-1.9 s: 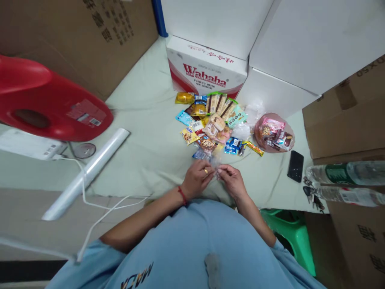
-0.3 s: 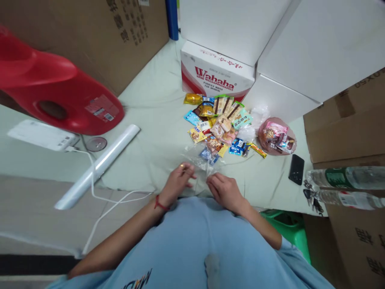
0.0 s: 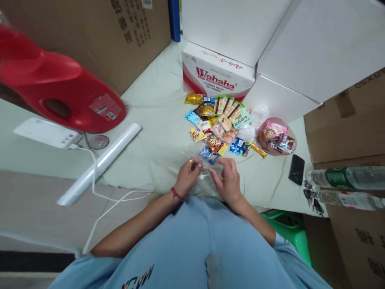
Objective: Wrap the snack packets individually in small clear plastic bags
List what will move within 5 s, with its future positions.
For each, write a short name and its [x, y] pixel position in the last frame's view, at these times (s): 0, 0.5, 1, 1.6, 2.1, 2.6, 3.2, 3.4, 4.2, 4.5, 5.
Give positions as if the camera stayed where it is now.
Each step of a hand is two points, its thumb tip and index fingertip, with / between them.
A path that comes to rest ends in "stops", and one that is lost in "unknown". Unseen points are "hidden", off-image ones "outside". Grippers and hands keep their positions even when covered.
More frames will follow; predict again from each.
clear plastic wrap sheet: [205, 167] [190, 170] [199, 166] [191, 167] stops
orange cracker packet: [224, 123] [224, 123] [224, 123] [224, 119] [194, 171] [191, 169] [195, 168] stops
left hand: [205, 164]/[202, 166] [163, 168]/[158, 167] [183, 164]/[184, 155] [184, 170]/[185, 156] [182, 169]/[184, 158] [179, 170]/[180, 156] [172, 170]/[173, 156] [172, 170]/[173, 155] [172, 170]/[173, 156] [170, 169]/[170, 156] [167, 173]/[167, 156]
right hand: [208, 170]/[211, 161] [223, 162]/[221, 167] [230, 165]/[228, 173] [226, 122]/[226, 116] [197, 168]/[194, 166] [194, 175]/[192, 164] [208, 142]/[206, 136] [225, 131]/[224, 128] [233, 127]/[231, 121] [209, 170]/[203, 167] [250, 152]/[254, 150]

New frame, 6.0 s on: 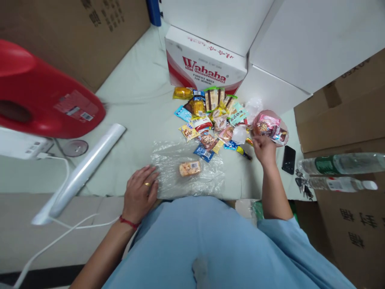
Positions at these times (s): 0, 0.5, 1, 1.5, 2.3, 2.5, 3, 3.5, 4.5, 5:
clear plastic wrap sheet: [188, 169] [188, 169] [188, 169] [188, 169] [180, 162] [181, 160] [180, 156] [178, 156] [173, 165] [182, 166]
left hand: [157, 181]/[162, 173] [156, 192]/[165, 180] [159, 197]/[168, 192] [159, 200]/[172, 186] [157, 179]/[161, 180] [154, 165]/[158, 167] [173, 175]/[185, 164] [180, 170]/[190, 161] [159, 171]/[162, 161] [180, 176]/[187, 173]

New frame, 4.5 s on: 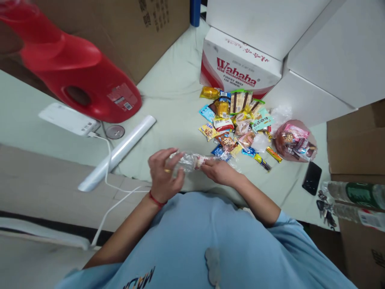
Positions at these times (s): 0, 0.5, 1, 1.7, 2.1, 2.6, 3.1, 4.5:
clear plastic wrap sheet: [194, 162] [202, 165] [207, 167] [195, 165] [209, 163] [214, 166] [199, 162] hidden
left hand: [181, 166]/[186, 157] [197, 173]/[204, 173] [195, 179]/[205, 173] [186, 166]/[183, 166] [205, 170]/[210, 165] [204, 174]/[212, 167] [181, 175]/[192, 169] [195, 176]/[195, 170]

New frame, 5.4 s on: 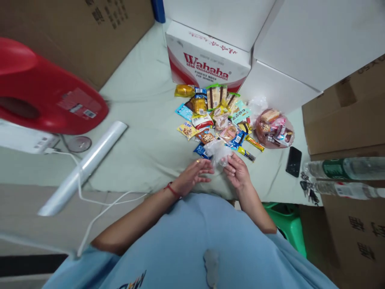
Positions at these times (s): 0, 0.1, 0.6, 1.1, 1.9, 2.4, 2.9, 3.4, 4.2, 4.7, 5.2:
clear plastic wrap sheet: [218, 153] [216, 154] [205, 177] [201, 165] [203, 167] [216, 159] [214, 156] [197, 165] [187, 165] [189, 164] [180, 162]
small crumpled clear plastic piece: hidden hidden [209, 151] [243, 130] stops
left hand: [205, 161]/[210, 163] [213, 163]/[214, 161] [198, 166]/[196, 174] [195, 163]/[188, 167] [186, 159]/[184, 165] [209, 165]/[203, 166] [211, 164]/[206, 166] [182, 177]/[180, 178] [169, 171]/[162, 171] [163, 165]/[158, 165] [150, 152]/[141, 151]
right hand: [228, 157]/[229, 156] [224, 161]/[226, 160] [216, 155]/[213, 148] [239, 147]/[236, 142] [222, 155]/[222, 158] [232, 157]/[231, 159] [230, 158]/[231, 159] [220, 162]/[221, 160] [206, 166]/[204, 167] [215, 165]/[214, 168] [203, 185]/[203, 189]

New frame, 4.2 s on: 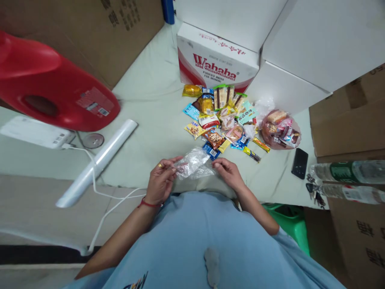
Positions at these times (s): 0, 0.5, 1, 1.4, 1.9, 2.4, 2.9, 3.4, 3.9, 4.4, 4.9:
clear plastic wrap sheet: [194, 164] [195, 164] [188, 161] [189, 155] [187, 170] [189, 168] [201, 169] [190, 166] [187, 170] stops
red and white snack packet with barcode: [209, 122] [209, 122] [209, 122] [209, 122] [209, 122] [209, 122] [209, 122] [209, 122] [209, 122] [211, 118] [194, 165]
left hand: [178, 169]/[171, 169] [173, 163]/[167, 162] [160, 149]/[151, 148] [193, 168]/[186, 159] [179, 163]/[179, 166] [158, 165]/[155, 163] [188, 156]/[184, 161] [161, 166]/[162, 159] [165, 171]/[173, 169] [174, 177]/[175, 165] [182, 181]/[177, 164]
right hand: [213, 165]/[211, 166] [222, 164]/[221, 167] [211, 183]/[211, 187] [186, 192]/[187, 194] [195, 158]/[195, 148] [215, 149]/[217, 148] [214, 153]/[214, 154] [216, 153]/[215, 156] [224, 130]/[222, 134] [218, 124]/[215, 117] [198, 171]/[197, 162]

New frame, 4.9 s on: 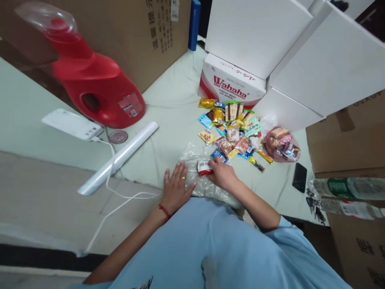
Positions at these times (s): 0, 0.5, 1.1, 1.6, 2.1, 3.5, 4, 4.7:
clear plastic wrap sheet: [202, 173] [202, 173] [204, 161] [205, 159] [201, 161] [200, 167] [218, 165] [210, 159]
red and white snack packet with barcode: [205, 168] [203, 168] [207, 168] [207, 168] [207, 169] [205, 168] [215, 168] [208, 160]
left hand: [192, 181]/[189, 165] [179, 186]/[185, 169] [182, 168]/[182, 171] [170, 161]/[167, 150] [198, 173]/[201, 166] [191, 168]/[184, 167] [207, 176]/[212, 168] [193, 184]/[197, 179]
right hand: [209, 173]/[208, 165] [206, 175]/[203, 162] [229, 172]/[225, 173] [213, 146]/[210, 142] [203, 150]/[204, 151] [206, 178]/[203, 181] [225, 169]/[222, 162] [194, 167]/[192, 166]

